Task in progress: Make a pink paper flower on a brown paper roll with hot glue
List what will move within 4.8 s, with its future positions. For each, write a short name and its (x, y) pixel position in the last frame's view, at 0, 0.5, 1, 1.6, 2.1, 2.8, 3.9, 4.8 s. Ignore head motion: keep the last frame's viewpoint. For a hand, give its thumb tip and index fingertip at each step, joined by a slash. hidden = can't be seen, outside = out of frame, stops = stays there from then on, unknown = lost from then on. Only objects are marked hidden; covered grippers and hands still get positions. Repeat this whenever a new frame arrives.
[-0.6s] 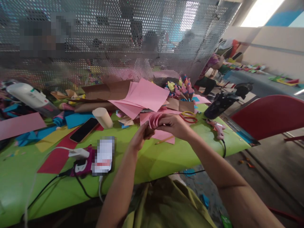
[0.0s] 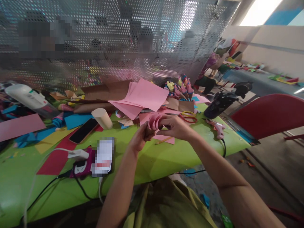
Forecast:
left hand: (151, 120)/(154, 124) (150, 119)/(153, 125) (149, 119)/(152, 123) (148, 119)/(151, 122) (150, 119)/(151, 123) (154, 123)/(154, 124) stops
right hand: (154, 132)/(156, 133) (154, 129)/(154, 131) (154, 131)/(154, 131) (155, 131)/(153, 128) (160, 126)/(160, 125) (156, 127)/(158, 130) (158, 127)/(158, 131) (158, 128)/(155, 130)

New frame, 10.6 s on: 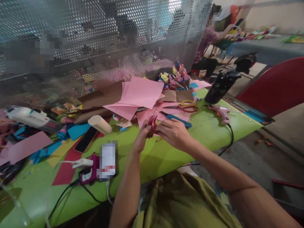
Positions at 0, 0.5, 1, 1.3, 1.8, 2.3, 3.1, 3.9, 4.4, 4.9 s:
pink paper flower: (152, 123) (152, 123) (153, 121) (154, 120) (156, 120) stops
right hand: (156, 131)/(156, 132) (159, 127)/(156, 128) (157, 127)/(152, 126) (157, 127)/(155, 127) (157, 128)/(153, 129) stops

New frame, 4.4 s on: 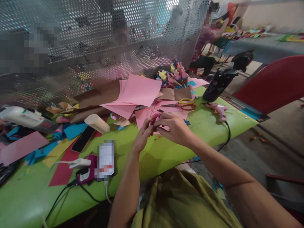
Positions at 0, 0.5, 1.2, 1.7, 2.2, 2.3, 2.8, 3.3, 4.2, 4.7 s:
left hand: (153, 126)/(154, 125) (154, 127)/(154, 126) (155, 129)/(157, 123) (155, 129)/(157, 123) (153, 127)/(156, 120) (153, 127)/(156, 120) (153, 126)/(156, 120) (153, 126)/(155, 119) (153, 125)/(155, 117) (154, 124)/(153, 116)

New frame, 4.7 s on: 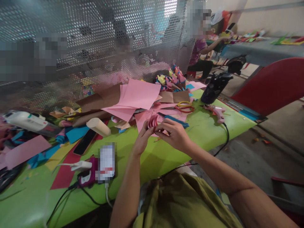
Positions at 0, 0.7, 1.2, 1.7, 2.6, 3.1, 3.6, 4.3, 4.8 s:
left hand: (153, 127)/(152, 118) (153, 128)/(152, 119) (154, 129)/(153, 118) (157, 129)/(157, 118) (159, 131)/(159, 126) (153, 127)/(154, 121) (153, 127)/(153, 120) (154, 129)/(155, 118) (154, 129)/(156, 117)
right hand: (156, 131)/(155, 133) (157, 130)/(156, 132) (158, 129)/(157, 132) (158, 126)/(155, 127) (156, 125)/(156, 126) (160, 125)/(158, 127) (158, 128)/(157, 130) (156, 129)/(155, 131) (155, 128)/(154, 129)

